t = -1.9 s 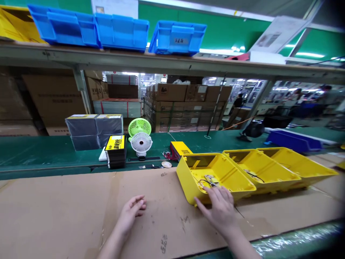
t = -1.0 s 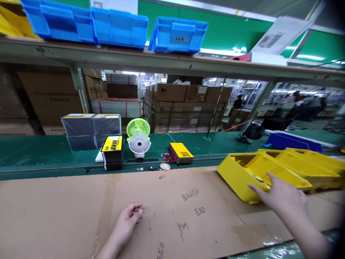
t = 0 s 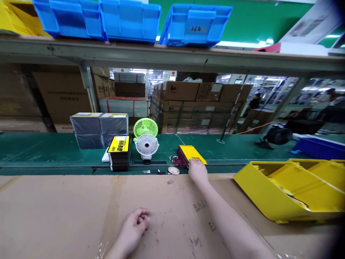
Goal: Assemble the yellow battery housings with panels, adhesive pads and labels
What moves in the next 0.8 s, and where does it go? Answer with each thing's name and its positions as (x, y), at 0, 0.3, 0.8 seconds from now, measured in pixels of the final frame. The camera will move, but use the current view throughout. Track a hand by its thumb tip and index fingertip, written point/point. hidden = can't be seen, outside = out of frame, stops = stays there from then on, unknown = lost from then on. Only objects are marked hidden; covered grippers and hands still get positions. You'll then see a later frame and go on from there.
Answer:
right hand: (191, 164)/(190, 160) (191, 169)/(190, 163) (197, 164)/(194, 154)

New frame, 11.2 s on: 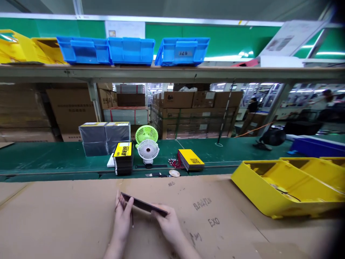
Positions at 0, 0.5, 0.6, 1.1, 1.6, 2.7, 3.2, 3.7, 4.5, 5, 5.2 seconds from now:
yellow and black QR code panel with wire: (143, 205) (147, 206) (148, 205) (149, 207) (148, 209) (149, 207) (150, 205) (150, 206) (150, 211) (150, 217) (151, 218)
left hand: (131, 198)/(121, 189) (127, 197)/(131, 194) (127, 197)/(132, 195) (126, 196)/(133, 196) (126, 199)/(133, 198) (127, 199)/(133, 198) (127, 197)/(133, 197) (127, 198)/(132, 198) (124, 199)/(131, 199) stops
right hand: (152, 210)/(147, 206) (158, 208)/(157, 204) (160, 207)/(159, 201) (159, 206)/(159, 202) (159, 207)/(159, 204) (160, 207)/(160, 202) (161, 205)/(161, 200) (161, 205)/(161, 200) (159, 214)/(159, 214) (160, 223)/(157, 218) (161, 226)/(158, 220)

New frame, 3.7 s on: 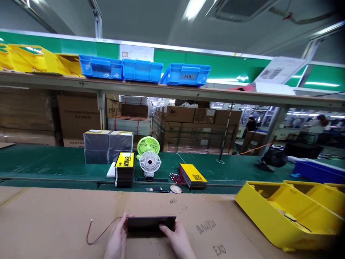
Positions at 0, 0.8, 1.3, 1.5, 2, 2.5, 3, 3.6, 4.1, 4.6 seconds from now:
yellow and black QR code panel with wire: (151, 224) (151, 231) (151, 238) (152, 239) (168, 235) (197, 212) (190, 186) (150, 194) (150, 202) (149, 214)
yellow plastic battery housing: hidden (2, 228) (2, 228) (2, 228) (2, 228) outside (128, 249) outside outside outside
left hand: (127, 213)/(133, 214) (124, 214)/(131, 215) (124, 215)/(130, 216) (124, 214)/(131, 217) (94, 243)/(92, 233) (68, 215)/(56, 209) (111, 200)/(109, 186) (131, 195)/(133, 190) (133, 206)/(139, 201) (134, 210)/(142, 198)
right hand: (162, 225)/(162, 219) (161, 235)/(160, 235) (162, 246)/(158, 240) (163, 250)/(159, 243) (179, 250)/(176, 243) (203, 225)/(206, 231) (201, 194)/(198, 190) (164, 194)/(161, 190) (166, 202)/(159, 180) (161, 206)/(162, 205)

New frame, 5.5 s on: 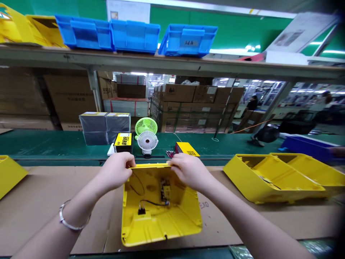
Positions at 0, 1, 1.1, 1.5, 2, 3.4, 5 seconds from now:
yellow plastic battery housing: (161, 204) (157, 194) (157, 194) (158, 194) (157, 194) (164, 191) (164, 191)
yellow adhesive label with black Chinese lettering: (123, 140) (123, 140) (123, 140) (123, 140) (123, 140) (143, 218) (153, 215)
white 3M backing paper: hidden hidden hidden hidden hidden (143, 219) (154, 211)
left hand: (126, 172)/(132, 173) (140, 167)/(140, 166) (141, 167)/(140, 166) (141, 166)/(140, 166) (138, 156)/(137, 156) (150, 182)/(147, 161) (144, 182)/(171, 185)
right hand: (172, 168)/(171, 170) (169, 168)/(167, 163) (169, 169)/(167, 163) (169, 169)/(167, 163) (169, 163)/(167, 165) (167, 169)/(163, 167) (171, 197)/(167, 199)

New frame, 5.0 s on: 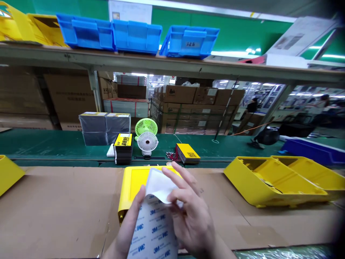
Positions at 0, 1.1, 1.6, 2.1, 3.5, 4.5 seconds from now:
yellow plastic battery housing: (137, 191) (137, 191) (137, 191) (137, 191) (158, 199) (158, 202)
yellow adhesive label with black Chinese lettering: (154, 219) (129, 193) (151, 208) (159, 183) (158, 183) (156, 183)
left hand: (145, 185)/(172, 188) (107, 167)/(138, 158) (130, 189)/(138, 168) (154, 207)/(154, 172) (136, 195)/(132, 165) (146, 194)/(146, 169)

